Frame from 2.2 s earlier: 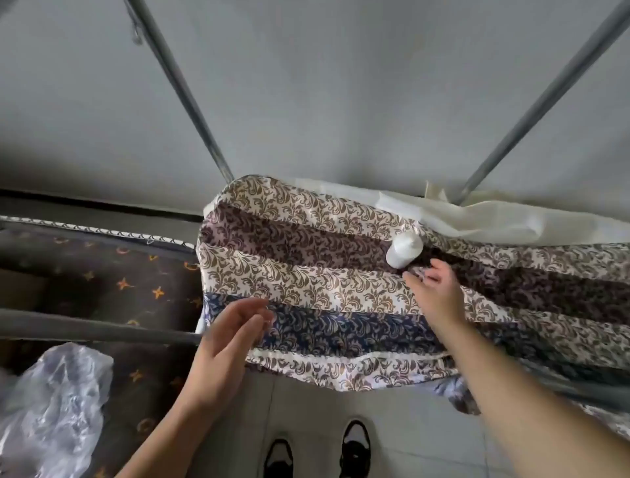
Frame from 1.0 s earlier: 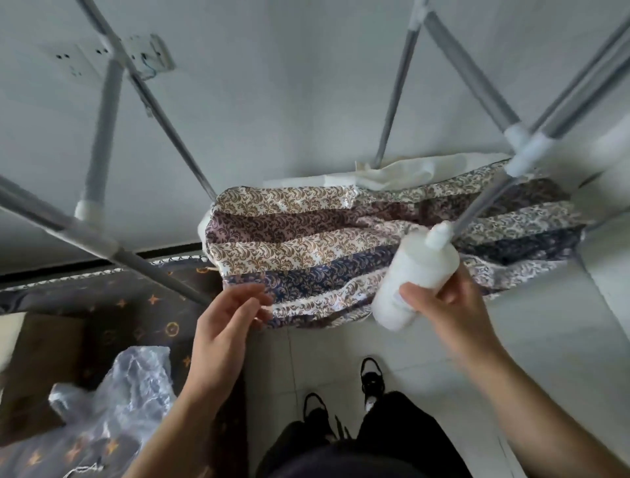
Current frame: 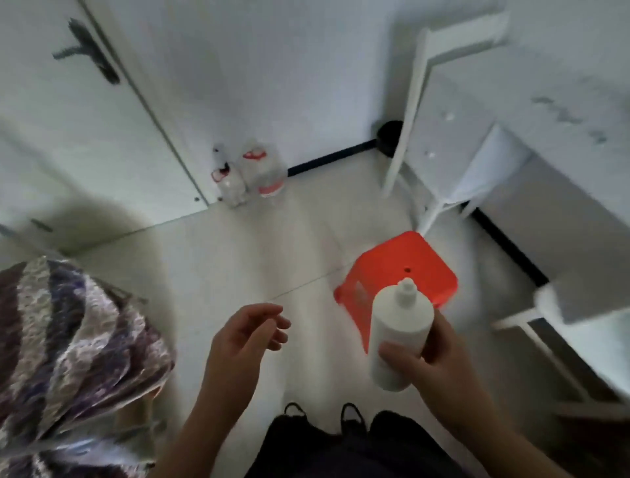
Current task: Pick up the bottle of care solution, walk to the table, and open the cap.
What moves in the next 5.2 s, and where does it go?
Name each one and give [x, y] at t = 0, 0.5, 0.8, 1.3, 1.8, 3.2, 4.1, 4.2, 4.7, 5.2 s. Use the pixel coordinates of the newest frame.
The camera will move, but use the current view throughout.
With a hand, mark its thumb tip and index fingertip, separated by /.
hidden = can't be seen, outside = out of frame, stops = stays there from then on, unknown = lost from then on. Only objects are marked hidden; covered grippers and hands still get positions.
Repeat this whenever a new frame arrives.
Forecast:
white care solution bottle: [399, 335] [613, 381] outside outside outside [627, 110] [586, 110] [586, 109] [609, 108] [617, 106]
small white bottle cap: [406, 291] outside outside outside outside outside outside outside outside outside
left hand: [268, 324]/[284, 313] [426, 273]/[444, 277] [549, 238]/[565, 241] outside outside [613, 119]/outside [570, 122]/[595, 103] [570, 122]/[594, 103] [595, 121]/[622, 101] [600, 119]/[629, 99]
right hand: [383, 356]/[393, 302] [590, 389]/[623, 350] outside outside outside outside [620, 101]/[626, 101] [622, 101]/outside outside outside

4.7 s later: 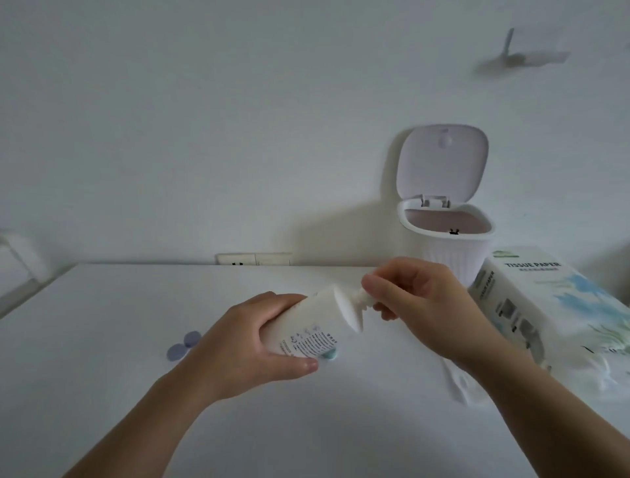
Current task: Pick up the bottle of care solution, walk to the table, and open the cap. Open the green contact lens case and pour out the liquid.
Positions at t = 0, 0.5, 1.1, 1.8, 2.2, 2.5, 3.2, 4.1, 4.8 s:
white care solution bottle: [310, 326] [311, 304] [294, 285] [261, 272] stops
small white bottle cap: [366, 297] [354, 285] [384, 295] [381, 321] [380, 316] stops
white base of the green contact lens case: [320, 352] [320, 352] [320, 352] [320, 352] [320, 352] [320, 352] [318, 355] [330, 359] [333, 361]
green lens case lid: [310, 345] [310, 345] [310, 345] [310, 345] [310, 345] [310, 345] [311, 346] [323, 354] [325, 355]
left hand: [316, 368]/[314, 303] [312, 340]/[314, 285] [303, 315]/[291, 274] [278, 284]/[267, 266] [280, 286]/[268, 270] [281, 287]/[262, 264] [321, 363]/[322, 334] [332, 361]/[330, 349] [334, 364]/[333, 349]
right hand: [366, 282]/[363, 286] [355, 275]/[357, 284] [376, 301]/[381, 291] [378, 325]/[374, 322] [379, 321]/[372, 315] [378, 320]/[372, 308] [331, 353]/[335, 340] [331, 363]/[343, 357] [343, 364]/[330, 344]

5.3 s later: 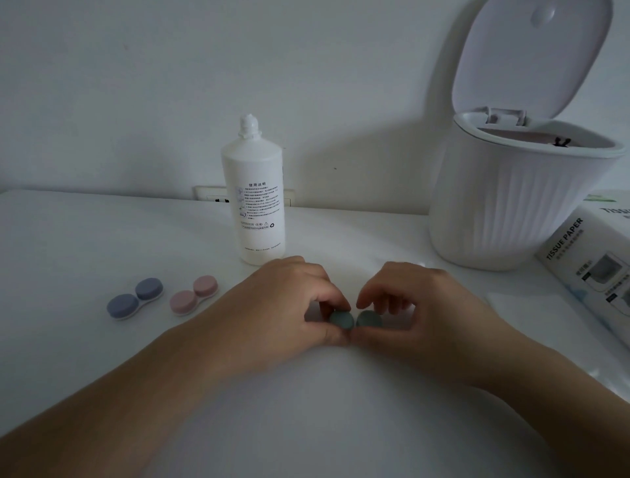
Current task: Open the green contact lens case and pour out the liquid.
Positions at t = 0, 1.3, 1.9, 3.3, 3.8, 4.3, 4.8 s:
green lens case lid: [368, 319] [402, 290] hidden hidden hidden hidden hidden
left hand: [358, 334]/[355, 312] [355, 337]/[352, 315] [355, 334]/[355, 311] [362, 334]/[349, 318] [370, 338]/[340, 311] [359, 337]/[361, 299] [362, 344]/[377, 287]
right hand: [354, 333]/[359, 313] [400, 301]/[387, 274] [369, 337]/[368, 320] [364, 331]/[368, 321] stops

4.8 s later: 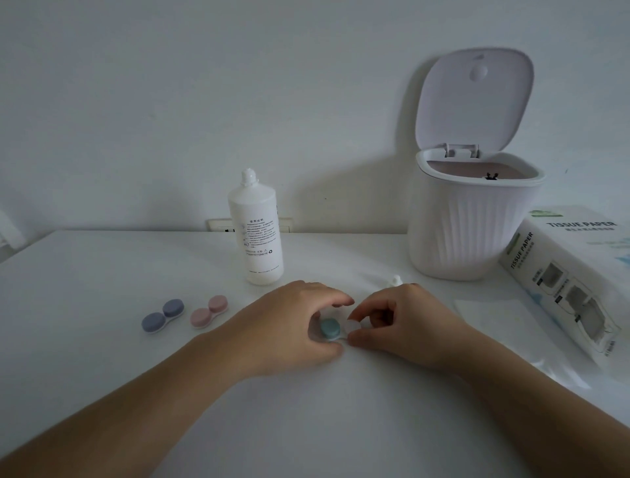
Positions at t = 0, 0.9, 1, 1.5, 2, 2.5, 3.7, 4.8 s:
white base of the green contact lens case: [342, 330] [343, 327] [343, 327] [340, 330] [339, 331] [339, 330] [340, 320] [442, 143]
green lens case lid: [330, 327] [328, 322] [327, 323] [320, 308] [314, 301] hidden hidden [318, 302]
white tissue: [514, 335] [514, 335] [514, 335] [514, 335] [514, 335] [514, 335] [514, 335] [473, 310]
left hand: [343, 345]/[356, 298] [352, 326]/[334, 320] [352, 330]/[331, 322] [335, 319]/[330, 306] [325, 312]/[325, 293] [327, 337]/[333, 312] [336, 332]/[329, 327] [454, 142]/[439, 143]
right hand: [348, 335]/[350, 323] [345, 335]/[353, 326] [344, 335]/[353, 327] [346, 335]/[351, 325] [348, 336]/[351, 326] [349, 336]/[351, 322] [492, 326]/[476, 304] [470, 322]/[467, 321]

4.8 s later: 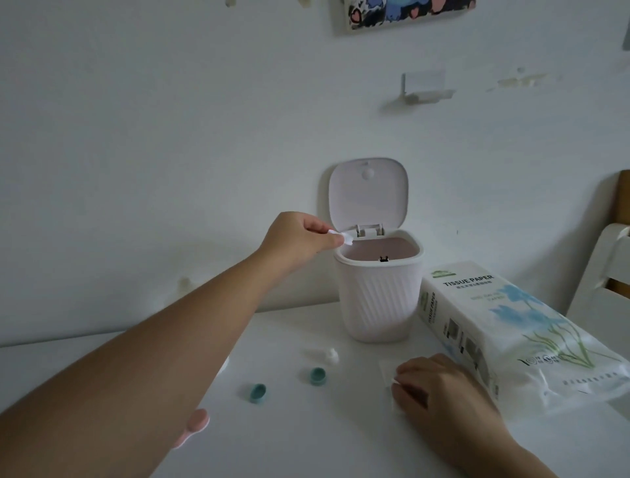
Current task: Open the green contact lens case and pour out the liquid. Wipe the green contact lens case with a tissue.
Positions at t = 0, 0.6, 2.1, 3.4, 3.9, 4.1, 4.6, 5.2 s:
white base of the green contact lens case: [342, 238] [358, 235] [302, 318] [290, 372] [283, 378] [281, 373] [282, 371] [271, 355]
white tissue: [391, 376] [399, 378] [361, 356] [272, 407] [278, 411] [276, 414] [279, 415] [276, 373]
left hand: [349, 237]/[340, 237] [358, 229]/[365, 228] [295, 326]/[298, 308] [298, 385]/[286, 367] [294, 397]/[277, 369] [291, 383]/[282, 363] [288, 382]/[283, 363] [267, 359]/[270, 336]
right hand: [393, 386]/[394, 384] [394, 381]/[394, 382] [390, 340]/[382, 346] [300, 355]/[290, 372] [296, 363]/[298, 381] [293, 366]/[294, 384] [295, 369]/[290, 384] [320, 331]/[309, 335]

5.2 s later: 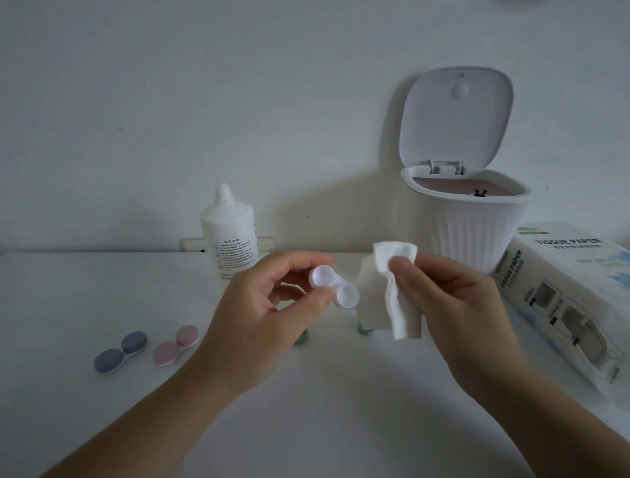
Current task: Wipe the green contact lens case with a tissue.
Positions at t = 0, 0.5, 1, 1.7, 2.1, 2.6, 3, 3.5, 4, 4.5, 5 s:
white base of the green contact lens case: [334, 286] [334, 307] [346, 305] [344, 305] [340, 314] [353, 318] [346, 318] [338, 287] [335, 291] [340, 295] [338, 296]
white tissue: [391, 291] [371, 316] [378, 322] [369, 331] [366, 339] [375, 324] [378, 337] [381, 302] [427, 297] [445, 368] [445, 368]
left hand: [329, 290]/[333, 264] [357, 316]/[341, 288] [355, 326]/[348, 296] [341, 319]/[348, 296] [347, 330]/[354, 308] [367, 331]/[350, 306] [361, 343]/[351, 309] [336, 305]/[334, 273] [331, 298]/[331, 285] [337, 305]/[336, 286] [337, 302]/[338, 283]
right hand: [402, 264]/[384, 269] [368, 288]/[348, 282] [364, 292]/[356, 301] [359, 304]/[336, 310] [363, 310]/[340, 311] [373, 297]/[347, 301] [360, 302]/[350, 322] [379, 282]/[370, 280] [422, 294]/[407, 272] [420, 329]/[409, 289] [354, 307]/[345, 282]

